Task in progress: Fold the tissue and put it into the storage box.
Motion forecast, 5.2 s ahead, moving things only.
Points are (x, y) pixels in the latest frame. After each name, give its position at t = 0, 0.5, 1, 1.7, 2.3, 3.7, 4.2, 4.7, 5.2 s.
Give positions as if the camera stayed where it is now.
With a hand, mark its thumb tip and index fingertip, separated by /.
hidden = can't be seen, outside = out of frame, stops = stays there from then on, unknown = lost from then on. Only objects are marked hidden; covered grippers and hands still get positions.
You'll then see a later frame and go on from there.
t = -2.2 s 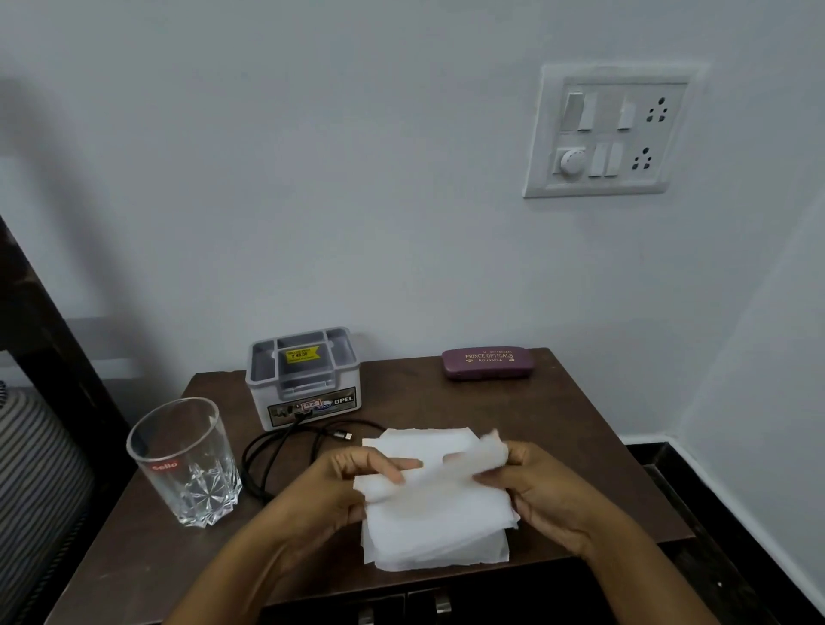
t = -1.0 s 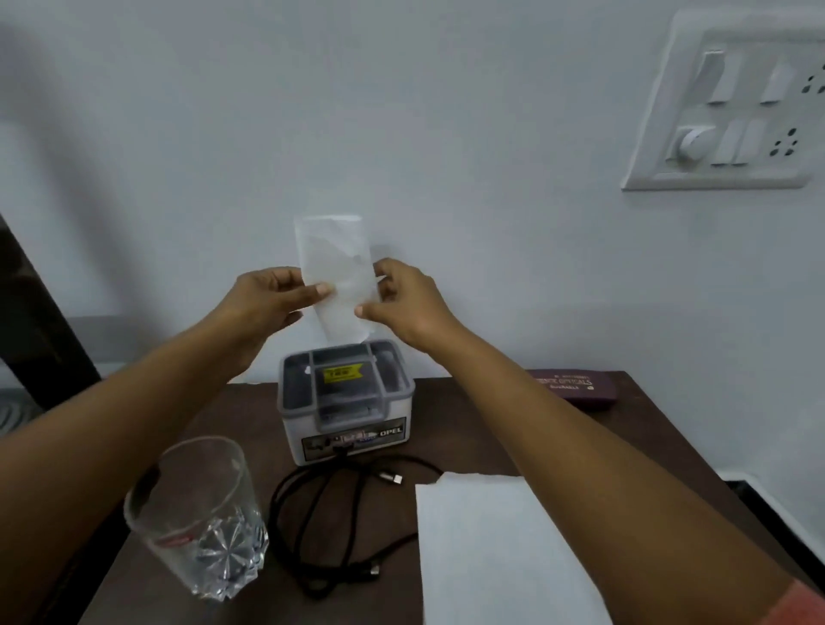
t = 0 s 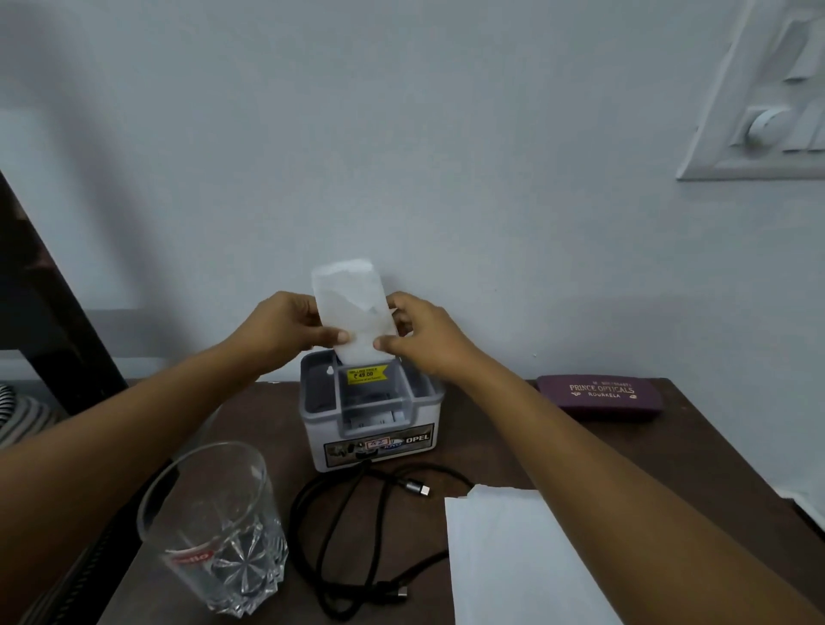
white paper tissue: (353, 311) (368, 323) (362, 329) (368, 338) stops
white paper tissue: (518, 567) (518, 567) (518, 567) (518, 567) (518, 567) (518, 567) (533, 608) (537, 608) (517, 523)
left hand: (351, 336)/(352, 323) (361, 328)/(345, 333) (353, 328)/(340, 328) (350, 301)/(341, 283) (473, 489)/(464, 507) (488, 505)/(487, 482) (478, 492)/(473, 465) (508, 492)/(500, 469) (538, 537)/(552, 524)
right hand: (368, 346)/(369, 312) (364, 343)/(371, 312) (366, 334)/(373, 310) (463, 343)/(467, 322) (589, 622)/(569, 616) (551, 613)/(553, 549) (537, 534)/(527, 534) (537, 531)/(515, 529) (658, 444)/(572, 464)

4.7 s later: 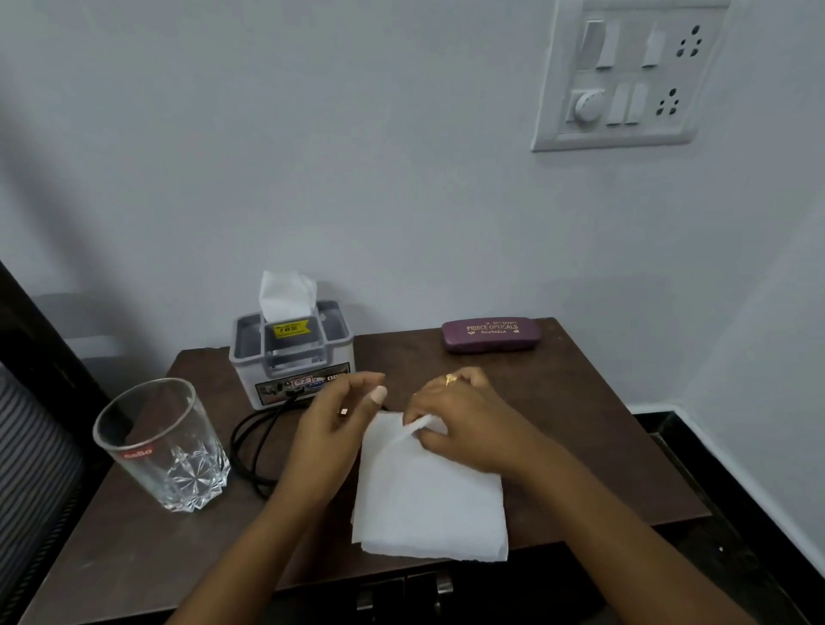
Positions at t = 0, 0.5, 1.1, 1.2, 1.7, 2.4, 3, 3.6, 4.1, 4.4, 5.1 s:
white paper tissue: (429, 487) (405, 424) (420, 465) (421, 465) (424, 470) (419, 464) (419, 469) (418, 458) (420, 464) (421, 466) (416, 461)
left hand: (388, 396)/(386, 383) (396, 416)/(413, 411) (377, 447)/(396, 455) (377, 444)/(398, 450) (377, 460)/(395, 431) (359, 409)/(388, 424) (366, 405)/(386, 416) (375, 440)/(395, 439) (370, 434)/(396, 434) (373, 421)/(389, 423) (367, 435)/(385, 429)
right hand: (415, 425)/(401, 426) (479, 346)/(442, 376) (448, 445)/(439, 424) (438, 421)/(441, 383) (383, 387)/(385, 407) (389, 390)/(386, 379) (386, 409)/(391, 411) (383, 380)/(382, 381) (380, 393)/(377, 394) (372, 400)/(364, 389) (431, 413)/(413, 402)

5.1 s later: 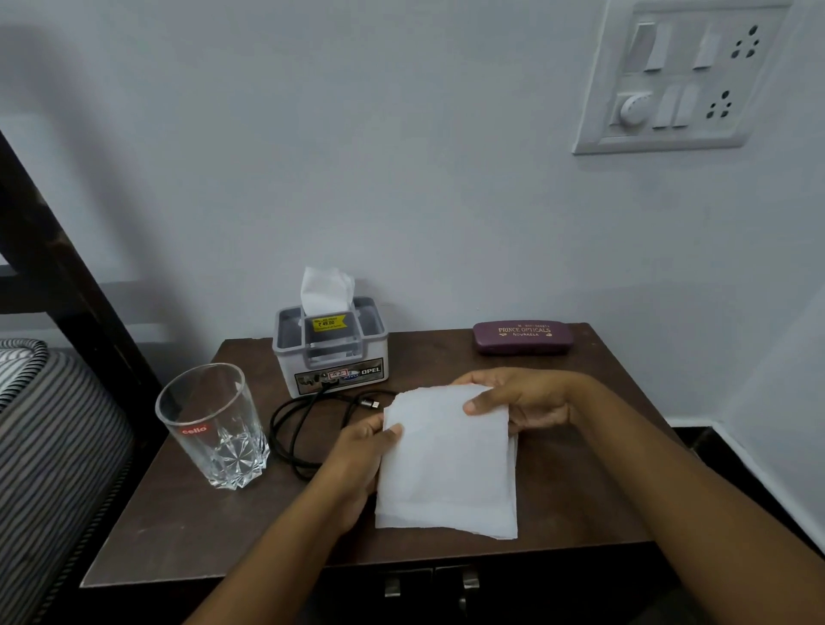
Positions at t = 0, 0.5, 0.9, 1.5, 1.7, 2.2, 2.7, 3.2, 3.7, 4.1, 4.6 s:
white paper tissue: (446, 457) (442, 460) (448, 458) (449, 464) (494, 458) (445, 472) (444, 466) (459, 442) (455, 444) (440, 455) (350, 278)
left hand: (400, 428)/(418, 423) (399, 414)/(414, 420) (407, 405)/(427, 418) (394, 401)/(412, 407) (396, 403)/(418, 409) (400, 401)/(423, 409) (412, 409)/(423, 416) (435, 377)/(452, 384) (413, 437)/(431, 420) (345, 416)/(390, 402) (339, 278)/(346, 288)
right hand: (464, 411)/(446, 399) (463, 444)/(463, 379) (441, 404)/(441, 349) (460, 398)/(457, 407) (491, 392)/(479, 400) (416, 396)/(409, 400) (412, 379)/(410, 355) (504, 416)/(464, 413) (497, 439)/(475, 412) (510, 416)/(490, 444) (406, 261)/(382, 273)

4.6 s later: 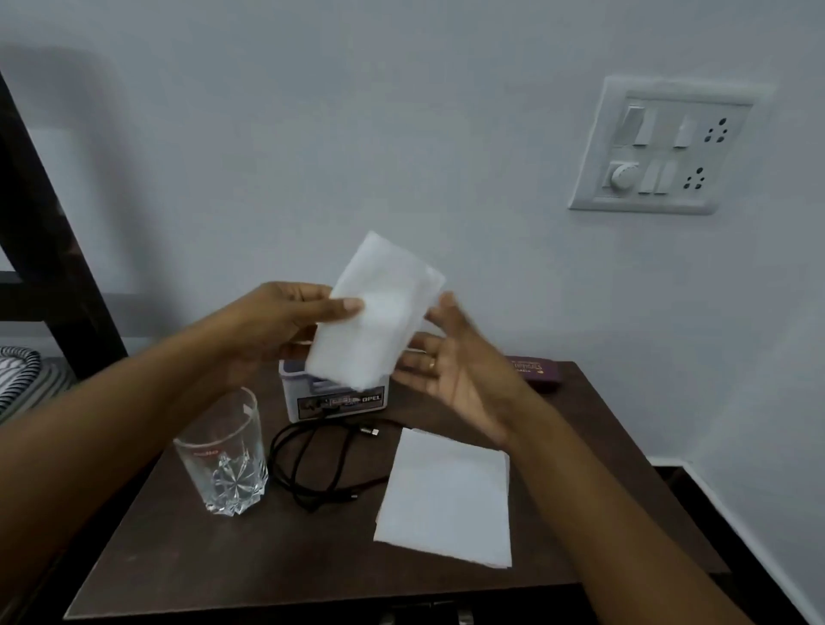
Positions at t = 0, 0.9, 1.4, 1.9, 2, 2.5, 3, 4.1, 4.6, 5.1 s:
white paper tissue: (374, 312) (328, 323) (334, 328) (334, 337) (334, 339) (341, 329) stops
white paper tissue: (447, 496) (447, 496) (447, 496) (447, 496) (447, 496) (447, 496) (434, 487) (436, 500) (436, 520) (434, 519)
left hand: (364, 312)/(366, 321) (325, 330)/(316, 330) (327, 332)/(306, 331) (330, 336)/(315, 335) (330, 343)/(312, 341) (390, 449)/(387, 443) (440, 468)/(434, 473) (428, 505)/(430, 496) (405, 505)/(423, 503) (447, 514)/(426, 488)
right hand: (428, 300)/(399, 307) (342, 352)/(348, 309) (343, 343)/(362, 326) (334, 337)/(342, 308) (334, 341)/(342, 308) (482, 454)/(474, 452) (489, 530)/(477, 526) (488, 500)/(478, 490) (504, 512)/(489, 514) (507, 507)/(480, 498)

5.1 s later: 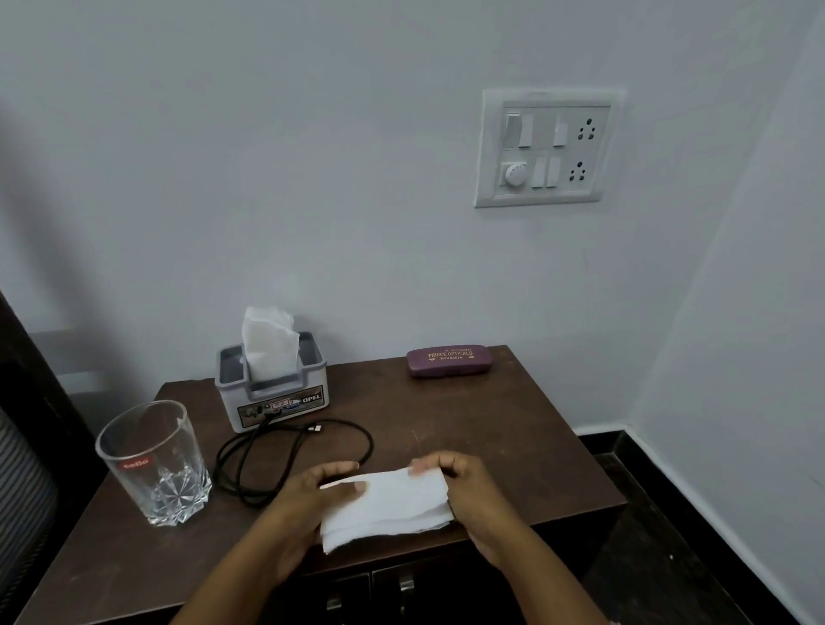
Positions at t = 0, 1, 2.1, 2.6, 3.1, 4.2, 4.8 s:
white paper tissue: (385, 506) (312, 413) (265, 353) (262, 358) (269, 364) (276, 359) (274, 349)
left hand: (375, 489)/(363, 473) (285, 394)/(289, 394) (250, 334)/(242, 336) (247, 339)/(247, 336) (256, 361)/(253, 347) (273, 357)/(250, 355) (218, 361)/(211, 377)
right hand: (435, 478)/(407, 472) (286, 442)/(304, 391) (274, 369)/(286, 358) (275, 379)/(278, 365) (274, 367)/(272, 350) (268, 343)/(297, 320) (303, 347)/(313, 332)

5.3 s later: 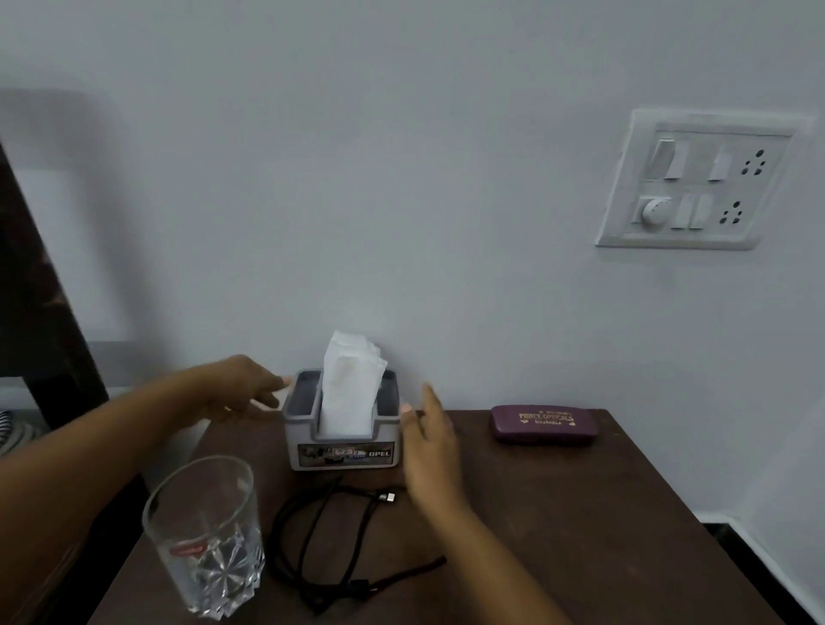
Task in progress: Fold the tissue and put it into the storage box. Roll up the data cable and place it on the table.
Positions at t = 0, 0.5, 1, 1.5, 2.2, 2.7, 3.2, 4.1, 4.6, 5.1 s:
clear drinking glass: (208, 537) (201, 551) (228, 547) (329, 527) (344, 547) stops
black data cable: (342, 545) (356, 547) (447, 563) (509, 561) (589, 579) (555, 581) (518, 614) (532, 574) outside outside
left hand: (290, 371)/(284, 385) outside/(181, 475) (281, 595)/(228, 494) (381, 568)/(303, 467) (499, 594)/(461, 598) (510, 455)/(511, 405) (537, 570)/(560, 584) (553, 504)/(583, 520) unknown
right hand: (403, 403)/(423, 377) outside/(302, 600) outside/(422, 622) outside/(506, 601) (677, 537)/(688, 523) (556, 594)/(525, 551) outside outside/(477, 623) outside outside/(508, 621)

